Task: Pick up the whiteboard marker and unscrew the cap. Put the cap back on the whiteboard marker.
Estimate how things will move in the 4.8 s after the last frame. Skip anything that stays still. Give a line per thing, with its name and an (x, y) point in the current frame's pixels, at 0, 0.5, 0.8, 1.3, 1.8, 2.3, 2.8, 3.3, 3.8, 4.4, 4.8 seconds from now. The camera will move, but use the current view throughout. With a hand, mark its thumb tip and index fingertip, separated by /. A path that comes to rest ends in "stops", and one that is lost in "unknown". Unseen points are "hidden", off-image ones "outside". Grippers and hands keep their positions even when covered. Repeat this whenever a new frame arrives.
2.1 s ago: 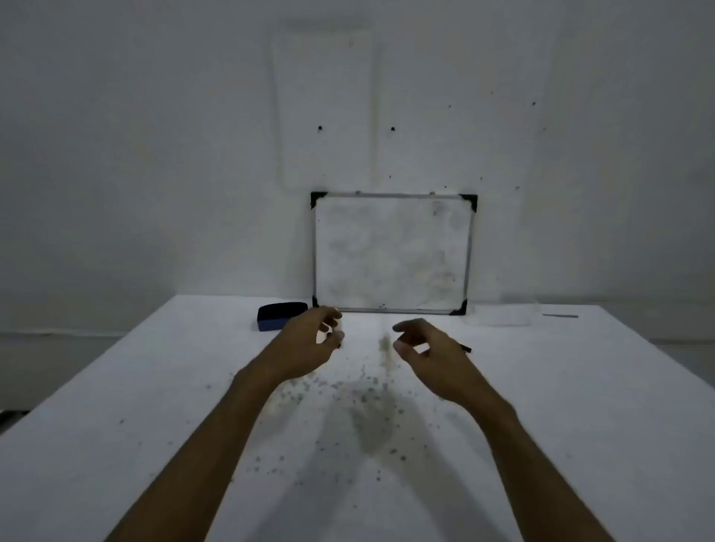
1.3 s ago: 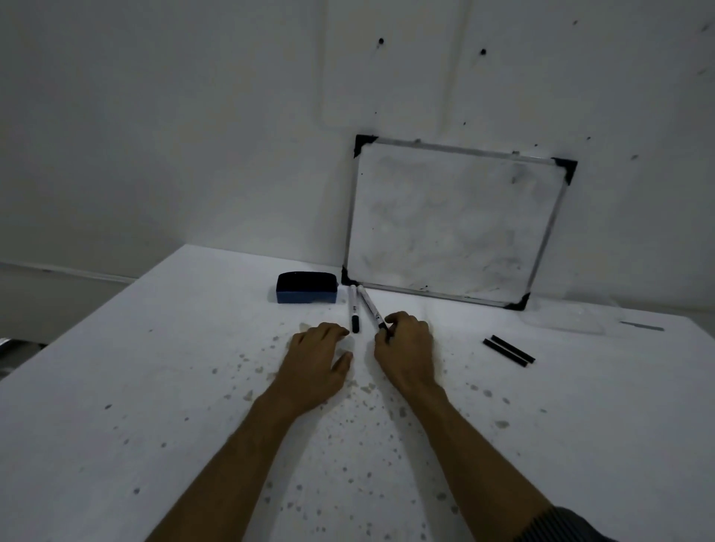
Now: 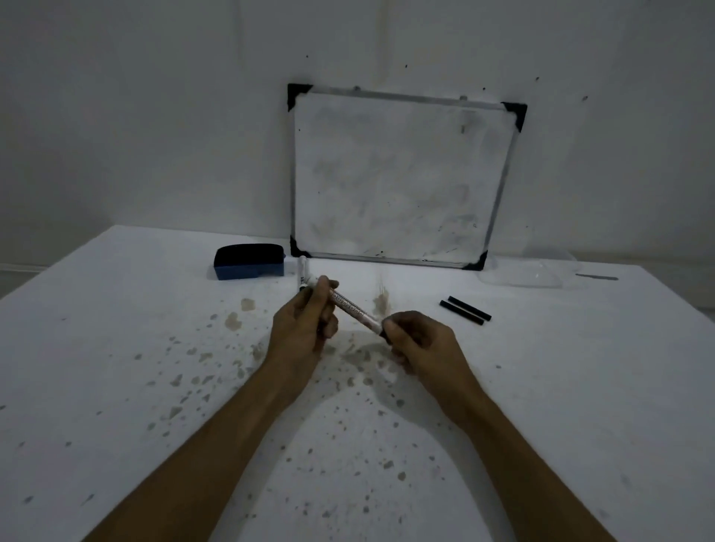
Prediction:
whiteboard marker with printed label: (352, 310) (385, 321) (373, 342) (383, 351) (386, 358) (382, 361) (372, 356) (371, 354) (329, 325) (355, 342) (372, 306)
small white marker end plug: hidden hidden hidden hidden hidden hidden hidden hidden (420, 329) (382, 343) (382, 343)
left hand: (324, 281)/(341, 287) (380, 312)/(398, 329) (377, 340)/(376, 325) (387, 351)/(384, 337) (385, 355)/(392, 359) (383, 346)/(383, 371) (380, 357)/(374, 359) (385, 360)/(375, 353) (336, 314)/(335, 344) (361, 335)/(361, 334) (355, 315)/(324, 276)
right hand: (387, 322)/(380, 326) (402, 306)/(387, 311) (400, 311)/(390, 345) (407, 304)/(404, 360) (408, 308)/(400, 360) (411, 316)/(405, 364) (405, 314)/(396, 363) (407, 315)/(399, 356) (431, 316)/(416, 359) (381, 332)/(389, 299) (415, 307)/(401, 315)

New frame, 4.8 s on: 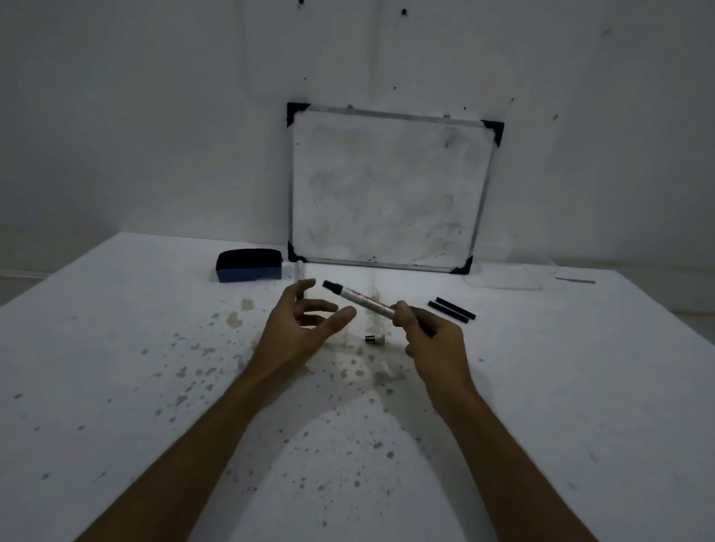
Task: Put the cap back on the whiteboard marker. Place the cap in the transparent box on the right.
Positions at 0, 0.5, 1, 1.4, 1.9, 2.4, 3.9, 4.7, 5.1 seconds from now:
whiteboard marker with printed label: (363, 301) (342, 303) (353, 312) (328, 304) (312, 309) (338, 333) (330, 358) (330, 358) (342, 341)
dark ink cartridge: hidden (405, 328) (409, 338) (396, 334) (397, 333) (390, 332) (505, 259) (506, 274) (506, 274)
left hand: (347, 307)/(320, 275) (346, 294)/(356, 303) (360, 307)/(366, 313) (331, 291)/(343, 308) (316, 288)/(318, 324) (339, 334)/(331, 319) (535, 339)/(518, 316) (539, 338)/(528, 313) (390, 346)/(380, 321)
right hand: (402, 302)/(390, 310) (428, 307)/(383, 313) (423, 306)/(376, 306) (394, 313)/(374, 314) (386, 325)/(373, 325) (391, 330)/(382, 324) (510, 263)/(510, 258) (572, 326)/(581, 318) (451, 326)/(453, 321)

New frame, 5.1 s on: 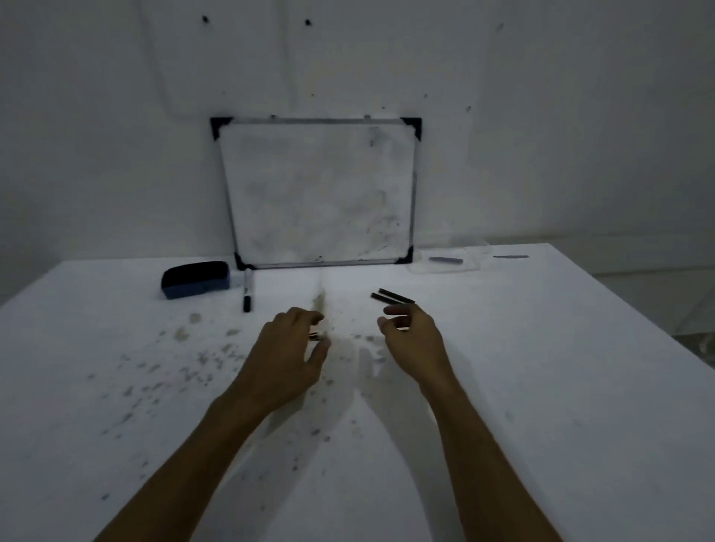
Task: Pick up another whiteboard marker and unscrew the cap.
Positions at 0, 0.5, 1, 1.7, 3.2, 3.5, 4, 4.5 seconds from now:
whiteboard marker with printed label: (283, 342) (295, 320) (305, 303) (309, 330) (309, 319) (296, 314) (278, 319) (305, 322)
small white marker end plug: (317, 336) (317, 336) (317, 336) (317, 336) (317, 336) (317, 336) (320, 335) (345, 291)
black ink refill stick: (388, 300) (388, 300) (388, 300) (383, 300) (343, 291) hidden hidden hidden
left hand: (326, 340)/(317, 318) (293, 320)/(292, 317) (287, 291)/(305, 287) (319, 304)/(329, 313) (317, 318)/(318, 300) (301, 304)/(309, 294) (283, 294)/(292, 291) (316, 316)/(317, 299)
right hand: (383, 315)/(385, 310) (315, 325)/(317, 304) (318, 322)/(318, 320) (387, 297)/(389, 292) (339, 289)/(345, 276) (328, 294)/(318, 282) (318, 334)/(316, 328) (350, 283)/(342, 290)

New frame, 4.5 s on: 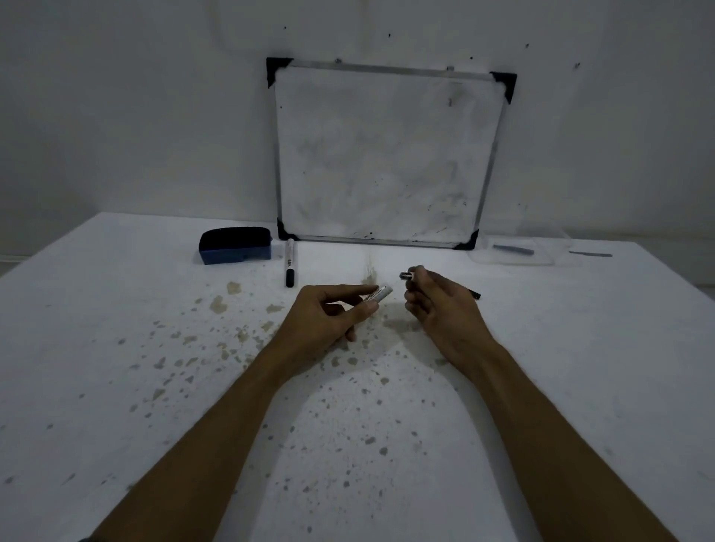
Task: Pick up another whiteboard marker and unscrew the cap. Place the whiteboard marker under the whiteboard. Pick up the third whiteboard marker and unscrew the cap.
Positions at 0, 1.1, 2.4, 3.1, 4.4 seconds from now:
whiteboard marker with printed label: (362, 307) (355, 309) (371, 249) stops
white marker with black ends: (289, 263) (289, 263) (289, 263) (289, 263) (386, 309)
small white marker end plug: (408, 276) (384, 286) hidden hidden hidden
left hand: (375, 302)/(376, 282) (362, 293)/(368, 316) (350, 307)/(339, 282) (320, 287)/(319, 278) (351, 290)/(357, 295)
right hand: (417, 267)/(405, 274) (387, 278)/(378, 282) (383, 247)/(387, 240) (366, 299)/(370, 281) (377, 276)/(360, 283)

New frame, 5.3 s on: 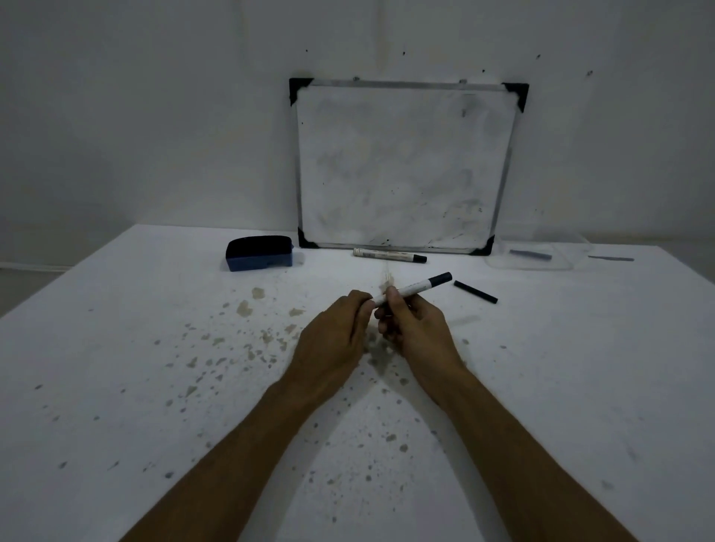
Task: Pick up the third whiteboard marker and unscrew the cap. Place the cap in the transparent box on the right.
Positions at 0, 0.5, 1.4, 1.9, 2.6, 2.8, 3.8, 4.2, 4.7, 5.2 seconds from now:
white marker with black ends: (410, 291) (405, 288) (409, 289) (424, 292) (372, 304) (383, 298) (453, 285) (404, 309) (421, 329) (421, 329)
black ink cartridge: hidden hidden hidden hidden hidden hidden (382, 310) (372, 299) (495, 254) (547, 242)
left hand: (370, 302)/(373, 308) (365, 293)/(365, 319) (368, 293)/(372, 326) (337, 315)/(332, 307) (346, 285)/(389, 285) (348, 285)/(390, 283) (375, 308)/(385, 308) (368, 303)/(378, 293) (492, 263)/(493, 257) (544, 236)/(542, 234)
right hand: (391, 288)/(377, 305) (386, 283)/(377, 306) (391, 284)/(378, 298) (407, 282)/(394, 292) (348, 320)/(358, 322) (356, 306)/(365, 313) (437, 279)/(423, 290) (412, 316)/(417, 301) (551, 307)/(553, 303) (574, 293)/(587, 278)

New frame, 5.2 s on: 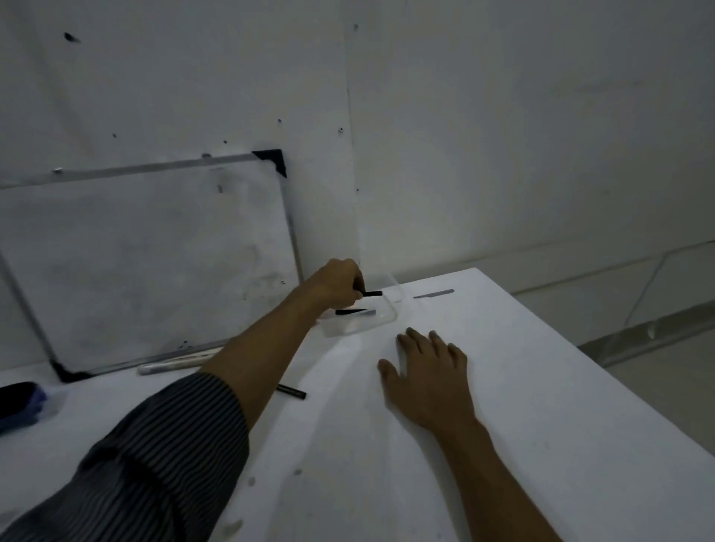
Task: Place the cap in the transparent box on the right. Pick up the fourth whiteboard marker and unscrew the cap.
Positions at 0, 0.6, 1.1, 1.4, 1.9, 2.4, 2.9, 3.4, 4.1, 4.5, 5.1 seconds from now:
white marker with black ends: (201, 477) (201, 477) (201, 477) (201, 477) (201, 445) (127, 517) (142, 501) (96, 494) (40, 499) (108, 478) (118, 479)
small black marker end cap: (58, 522) (58, 522) (58, 522) (58, 522) (58, 522) hidden hidden hidden (111, 475) (159, 428) (147, 433)
black ink refill stick: (290, 391) (290, 391) (290, 391) (279, 387) (250, 385) (224, 402) (222, 427) hidden hidden hidden hidden
left hand: (358, 293)/(359, 290) (356, 290)/(358, 285) (170, 484)/(187, 462) (160, 520)/(174, 474) (203, 454)/(213, 434) (128, 478)/(149, 476) (142, 490)/(153, 478) (90, 475)/(115, 468) (25, 461)/(61, 461) (100, 465)/(117, 460) (105, 474)/(116, 461)
right hand: (385, 359)/(403, 332) (388, 363)/(401, 339) (287, 408)/(309, 382) (282, 403)/(291, 397) (256, 405)/(253, 402) (225, 411)/(219, 398) (220, 419)/(229, 406) (148, 465)/(142, 432) (80, 487)/(88, 469) (161, 425)/(155, 417) (147, 433)/(142, 415)

